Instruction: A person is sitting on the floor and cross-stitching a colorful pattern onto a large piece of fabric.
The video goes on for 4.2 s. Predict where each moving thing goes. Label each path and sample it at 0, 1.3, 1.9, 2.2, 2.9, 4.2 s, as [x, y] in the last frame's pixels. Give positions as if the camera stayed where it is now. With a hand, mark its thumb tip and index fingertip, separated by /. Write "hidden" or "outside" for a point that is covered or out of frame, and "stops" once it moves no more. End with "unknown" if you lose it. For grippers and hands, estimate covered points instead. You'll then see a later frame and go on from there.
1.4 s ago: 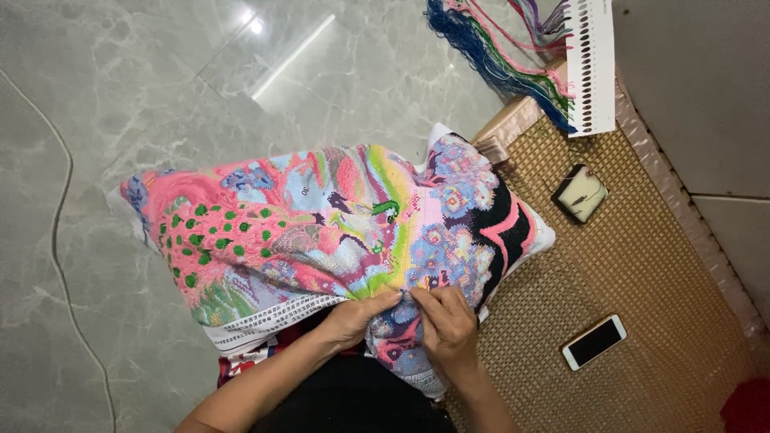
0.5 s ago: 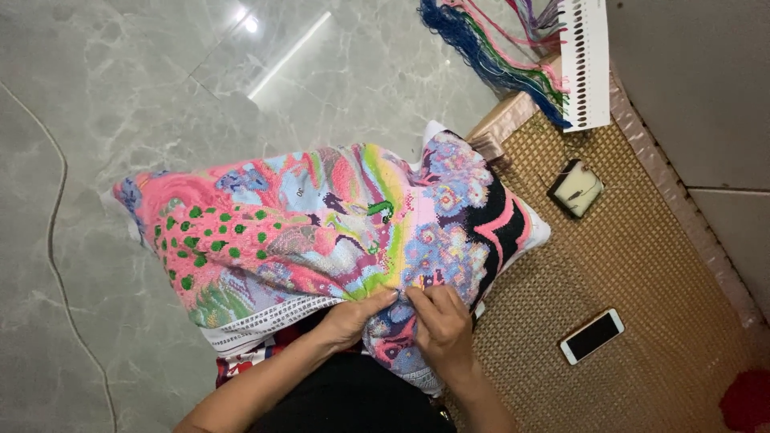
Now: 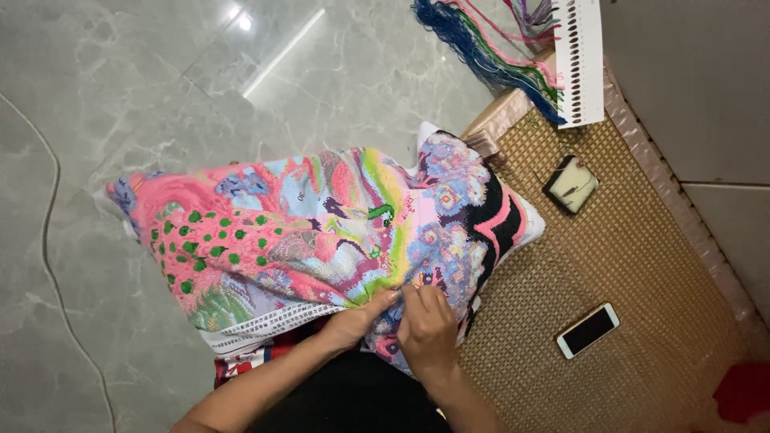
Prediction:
needle with blue thread: [401, 289] [395, 291] [391, 288] [396, 280] [441, 275] [398, 288]
right hand: [411, 304]/[404, 286] [402, 298]/[401, 288] [398, 294]/[395, 283] [403, 265]/[400, 272] [463, 257]/[458, 254] [412, 301]/[403, 289]

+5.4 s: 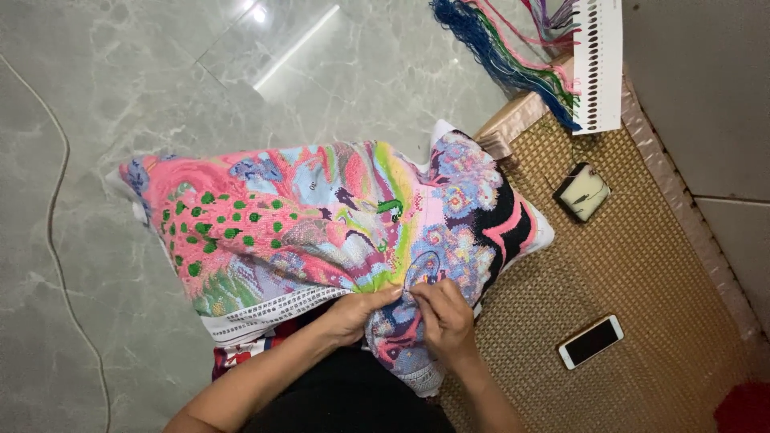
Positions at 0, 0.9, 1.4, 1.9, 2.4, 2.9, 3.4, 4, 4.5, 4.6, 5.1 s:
needle with blue thread: [407, 289] [405, 288] [435, 290] [415, 293] [405, 291] [394, 336] [395, 404] [412, 297] stops
left hand: [396, 296]/[402, 298] [399, 299]/[405, 301] [398, 298]/[408, 297] [397, 298]/[407, 299] [401, 310]/[408, 304] [401, 311]/[408, 310] [400, 310]/[409, 307] [398, 303]/[404, 300] stops
right hand: [418, 296]/[412, 288] [415, 297]/[409, 289] [449, 298]/[444, 288] [424, 299]/[422, 295] [414, 296]/[410, 289] [394, 337]/[393, 336] outside [425, 306]/[418, 294] stops

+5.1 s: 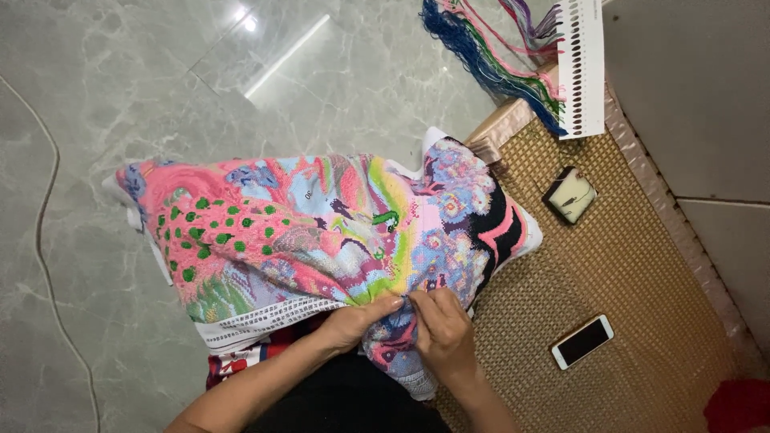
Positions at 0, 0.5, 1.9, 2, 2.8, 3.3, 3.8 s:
needle with blue thread: [407, 296] [404, 297] [407, 281] [417, 268] [407, 290] stops
right hand: [417, 305]/[411, 294] [413, 302]/[407, 294] [411, 261]/[406, 266] [436, 238]/[428, 244] [421, 300]/[414, 289] stops

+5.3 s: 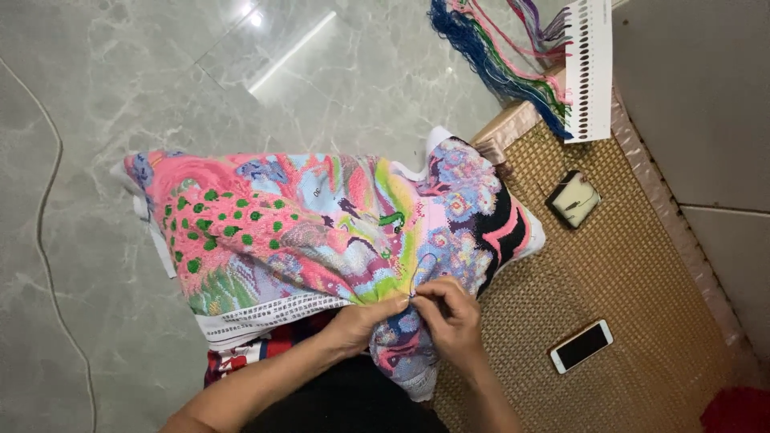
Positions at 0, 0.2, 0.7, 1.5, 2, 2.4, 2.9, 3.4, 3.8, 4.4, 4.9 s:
needle with blue thread: [411, 292] [414, 295] [403, 298] [372, 386] [419, 304] [417, 302] [414, 299] [414, 297] [410, 299] [414, 298] [406, 291]
right hand: [415, 301]/[418, 291] [424, 302]/[424, 294] [410, 301]/[411, 292] [363, 426]/[369, 423] [431, 315]/[428, 302] [426, 310]/[423, 296] [424, 310]/[420, 295] [422, 306]/[418, 296] [420, 306]/[414, 297] [421, 306]/[422, 293] [407, 300]/[410, 292]

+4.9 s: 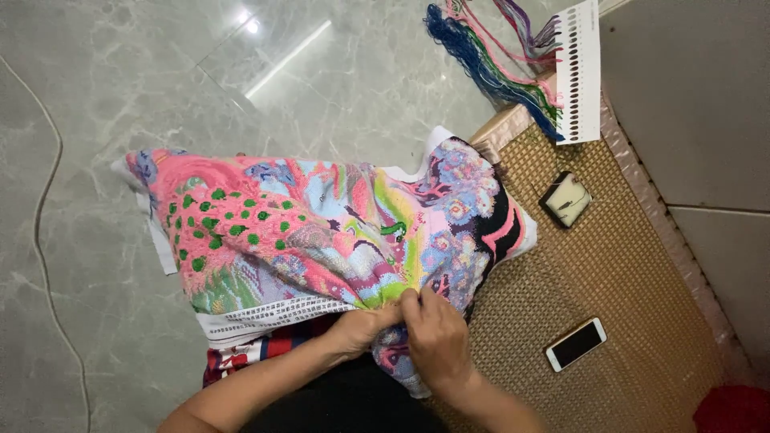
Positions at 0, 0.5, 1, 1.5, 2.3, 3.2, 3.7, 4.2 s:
needle with blue thread: [407, 292] [446, 258] [426, 294] [412, 293] [411, 292] [408, 293] [406, 296] [414, 296]
right hand: [408, 301]/[411, 293] [495, 241]/[496, 240] [437, 299]/[431, 292] [422, 309]/[417, 293] [424, 308]/[415, 293] [419, 303]/[413, 296] [412, 303]/[410, 299] [421, 301]/[426, 291]

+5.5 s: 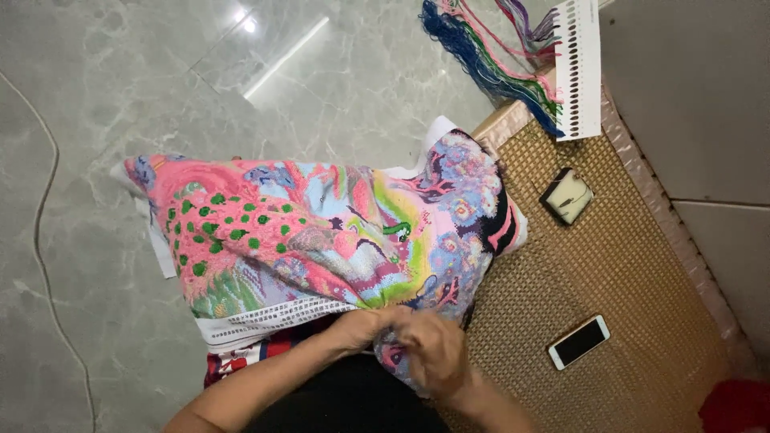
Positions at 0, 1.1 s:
needle with blue thread: [398, 333] [414, 302]
right hand: [398, 337]/[400, 335] [424, 311]/[421, 296]

